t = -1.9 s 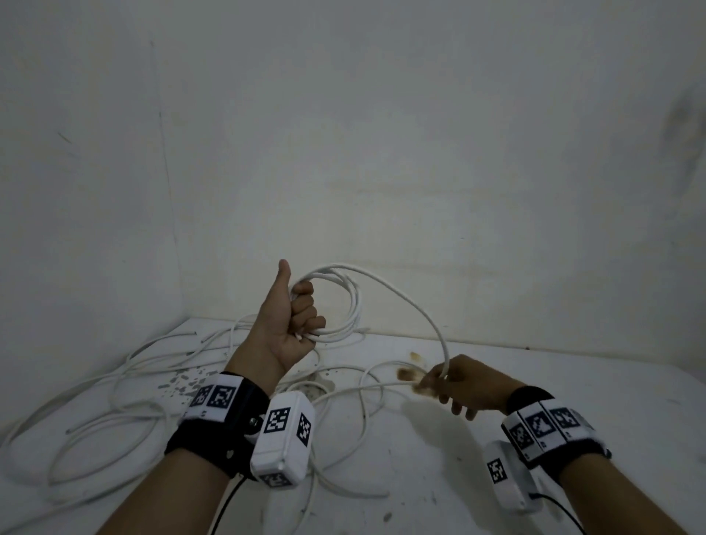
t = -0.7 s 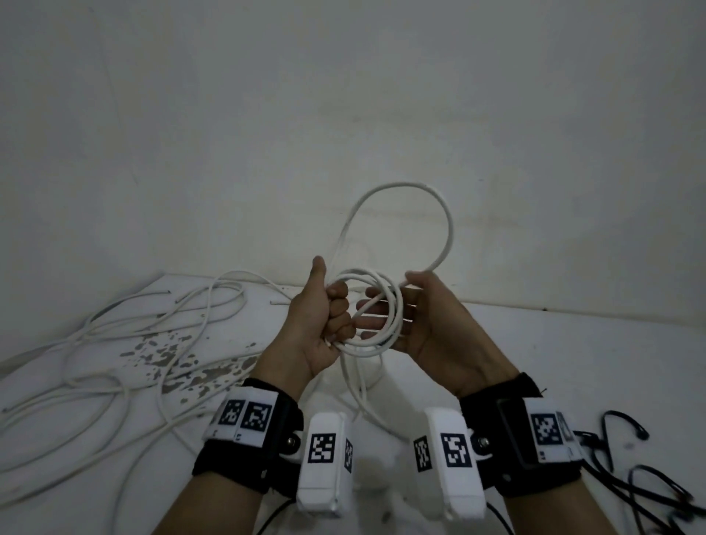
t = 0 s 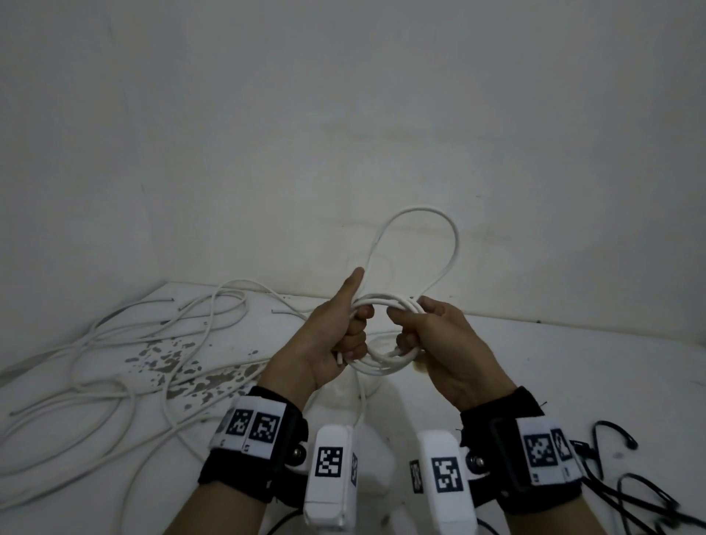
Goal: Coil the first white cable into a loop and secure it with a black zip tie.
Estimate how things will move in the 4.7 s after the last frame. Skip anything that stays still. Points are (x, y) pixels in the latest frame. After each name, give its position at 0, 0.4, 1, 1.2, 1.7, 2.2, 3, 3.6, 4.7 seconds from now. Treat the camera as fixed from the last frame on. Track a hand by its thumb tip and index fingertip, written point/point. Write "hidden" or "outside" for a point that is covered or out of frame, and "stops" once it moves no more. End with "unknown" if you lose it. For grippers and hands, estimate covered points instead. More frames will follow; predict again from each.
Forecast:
first white cable: (384, 329) (387, 332) (300, 285) (294, 278) (323, 317) (359, 346) (368, 351) (377, 361) (369, 334)
left hand: (361, 268)/(358, 318) (369, 264)/(365, 317) (258, 252)/(267, 270) (241, 245)/(260, 263) (267, 258)/(275, 276) (348, 289)/(362, 305) (355, 275)/(365, 324) (364, 293)/(356, 335) (336, 287)/(338, 319)
right hand: (386, 318)/(394, 315) (391, 351)/(417, 334) (491, 351)/(489, 346) (496, 378)/(459, 369) (411, 335)/(402, 379) (369, 258)/(360, 267) (422, 272)/(416, 271) (431, 284)/(434, 320) (455, 268)/(432, 292)

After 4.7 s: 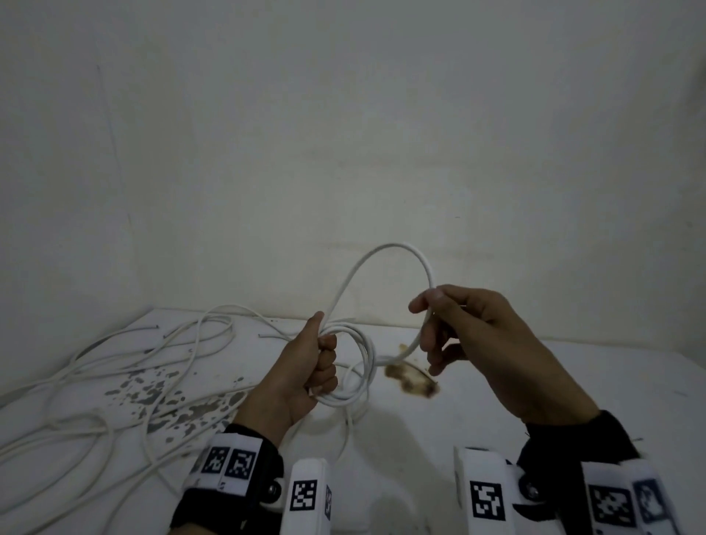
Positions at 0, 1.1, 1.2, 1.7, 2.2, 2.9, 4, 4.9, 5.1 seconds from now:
first white cable: (351, 360) (311, 335) (302, 346) (278, 333) (271, 331) (362, 382) (365, 363) (372, 365) (373, 383)
left hand: (319, 312)/(321, 344) (278, 291)/(275, 325) (273, 296)/(267, 329) (237, 307)/(238, 331) (227, 317)/(235, 335) (350, 303)/(383, 347) (351, 299)/(339, 342) (380, 305)/(362, 356) (373, 306)/(351, 362)
right hand: (431, 292)/(410, 316) (411, 346)/(452, 369) (418, 343)/(463, 364) (421, 333)/(419, 336) (378, 377)/(376, 382) (369, 328)/(363, 338) (381, 356)/(395, 332) (393, 348)/(396, 340) (374, 364)/(384, 349)

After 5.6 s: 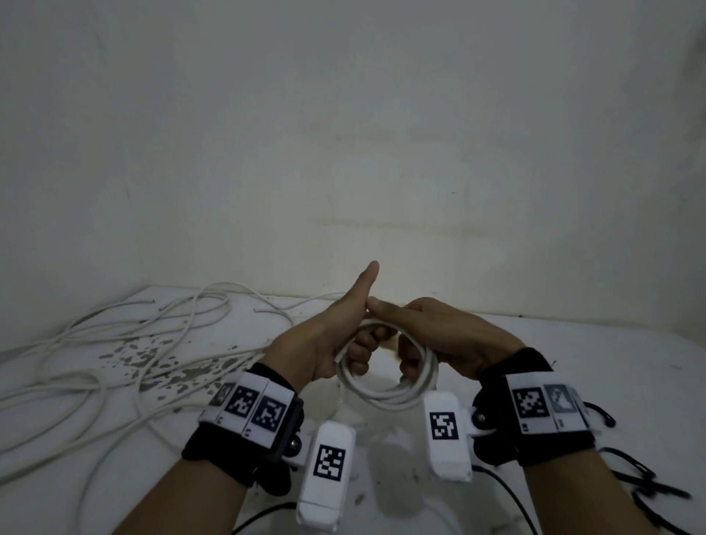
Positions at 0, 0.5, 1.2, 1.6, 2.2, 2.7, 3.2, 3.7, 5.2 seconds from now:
first white cable: (385, 366) (398, 326) (389, 299) (395, 322) (398, 342) (444, 379) (517, 379) (533, 378) (404, 324)
black zip tie: (598, 410) (598, 410) (598, 410) (598, 410) (598, 410) (601, 410) (604, 409) (576, 320) (404, 265)
left hand: (383, 260)/(371, 331) (379, 245)/(383, 305) (365, 249)/(395, 270) (390, 262)/(364, 296) (385, 275)/(385, 318) (432, 320)/(426, 360) (505, 320)/(505, 359) (516, 325)/(509, 356) (402, 263)/(401, 282)
right hand: (364, 302)/(389, 346) (403, 243)/(416, 293) (409, 226)/(403, 275) (400, 249)/(404, 286) (391, 251)/(394, 302) (546, 368)/(576, 382) (603, 397)/(619, 416) (576, 341)/(582, 343) (406, 297)/(411, 289)

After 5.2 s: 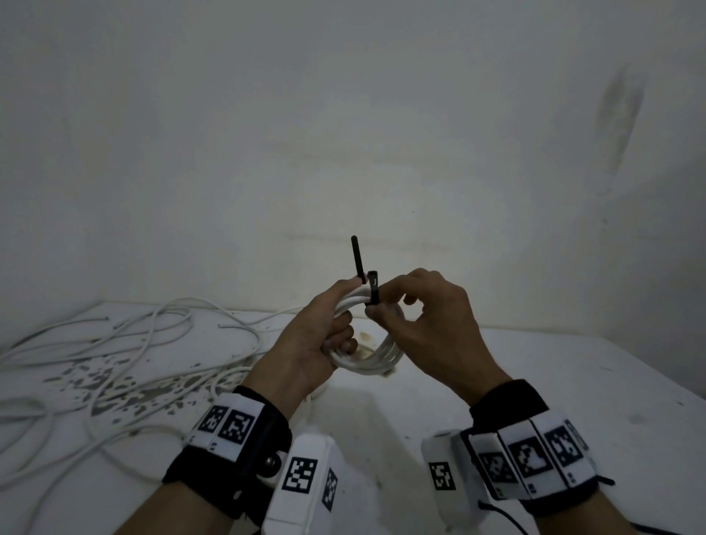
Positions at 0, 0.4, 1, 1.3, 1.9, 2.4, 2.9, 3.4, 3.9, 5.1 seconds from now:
first white cable: (366, 336) (339, 326) (338, 321) (336, 324) (336, 322) (342, 323) (350, 336) (351, 337) (369, 343) (406, 365)
black zip tie: (366, 281) (332, 288) (360, 280) (358, 283) (358, 283) (351, 287) (359, 310) (366, 289) (380, 293) (394, 321)
left hand: (364, 280)/(363, 297) (334, 275)/(336, 291) (344, 276)/(354, 281) (343, 278)/(354, 285) (342, 276)/(348, 289) (341, 271)/(356, 288) (356, 285)/(348, 307) (360, 287)/(361, 307) (365, 299)/(371, 314) (374, 325)/(396, 349)
right hand: (368, 311)/(372, 304) (335, 309)/(342, 306) (366, 272)/(364, 254) (368, 281)/(362, 263) (338, 300)/(351, 270) (329, 306)/(341, 272) (365, 282)/(361, 291) (399, 250)/(390, 256) (407, 250)/(401, 255) (432, 379)/(431, 380)

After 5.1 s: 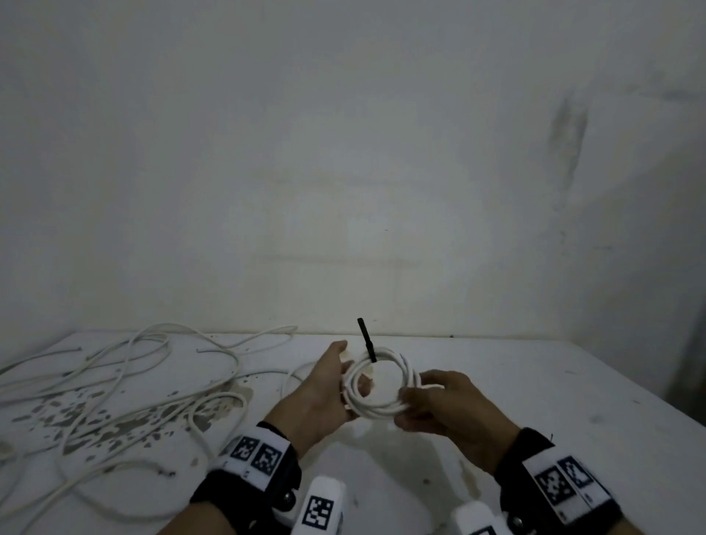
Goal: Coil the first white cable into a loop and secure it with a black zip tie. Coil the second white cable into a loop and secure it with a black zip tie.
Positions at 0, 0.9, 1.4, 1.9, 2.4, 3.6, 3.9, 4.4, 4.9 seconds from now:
first white cable: (379, 383) (425, 343) (411, 350) stops
black zip tie: (367, 341) (417, 321) (410, 320) stops
second white cable: (287, 381) (287, 381) (287, 381) (287, 381) (275, 253) (237, 228) (211, 249) (227, 225) (187, 359)
left hand: (349, 345)/(371, 367) (397, 343)/(393, 343) (345, 332)/(346, 337) (209, 406)/(215, 408) (214, 330)/(223, 385) (147, 277)/(117, 313) (197, 240)/(170, 253) (142, 302)/(137, 349) (116, 246)/(108, 254)
right hand: (403, 396)/(404, 397) (436, 338)/(442, 350) (356, 367)/(346, 366) (254, 471)/(260, 454) (302, 227)/(306, 236) (293, 247)/(297, 173) (191, 266)/(202, 272) (310, 201)/(310, 212) (225, 357)/(245, 362)

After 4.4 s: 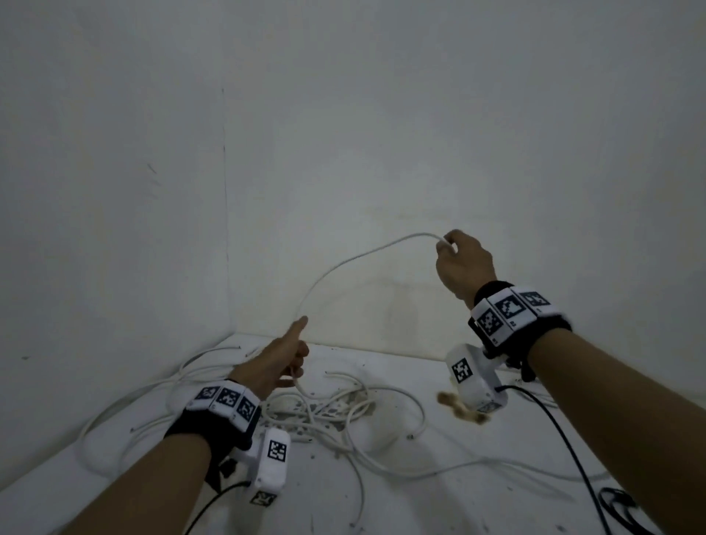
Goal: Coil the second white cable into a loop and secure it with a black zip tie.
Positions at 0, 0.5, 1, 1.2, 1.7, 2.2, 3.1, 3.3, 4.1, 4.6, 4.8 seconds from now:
second white cable: (359, 256) (325, 367) (370, 307) (366, 300) (379, 327) (395, 326) (329, 332) (328, 328) (309, 331) (288, 330) (267, 326)
left hand: (307, 318)/(304, 354) (295, 274)/(295, 280) (373, 294)/(363, 328) (361, 284)/(345, 318) (359, 277)/(349, 311) (393, 300)/(373, 319) (338, 299)/(317, 325) (336, 301)/(311, 325) (319, 301)/(300, 322) (291, 292)/(259, 321) (272, 286)/(252, 312)
right hand: (443, 240)/(441, 249) (373, 369)/(384, 377) (392, 269)/(407, 279) (407, 264)/(411, 282) (398, 322)/(411, 306) (412, 306)/(422, 313) (451, 322)/(484, 336) (488, 307)/(488, 315) (451, 351)/(494, 354) (495, 391)/(512, 393) (504, 408)/(520, 404)

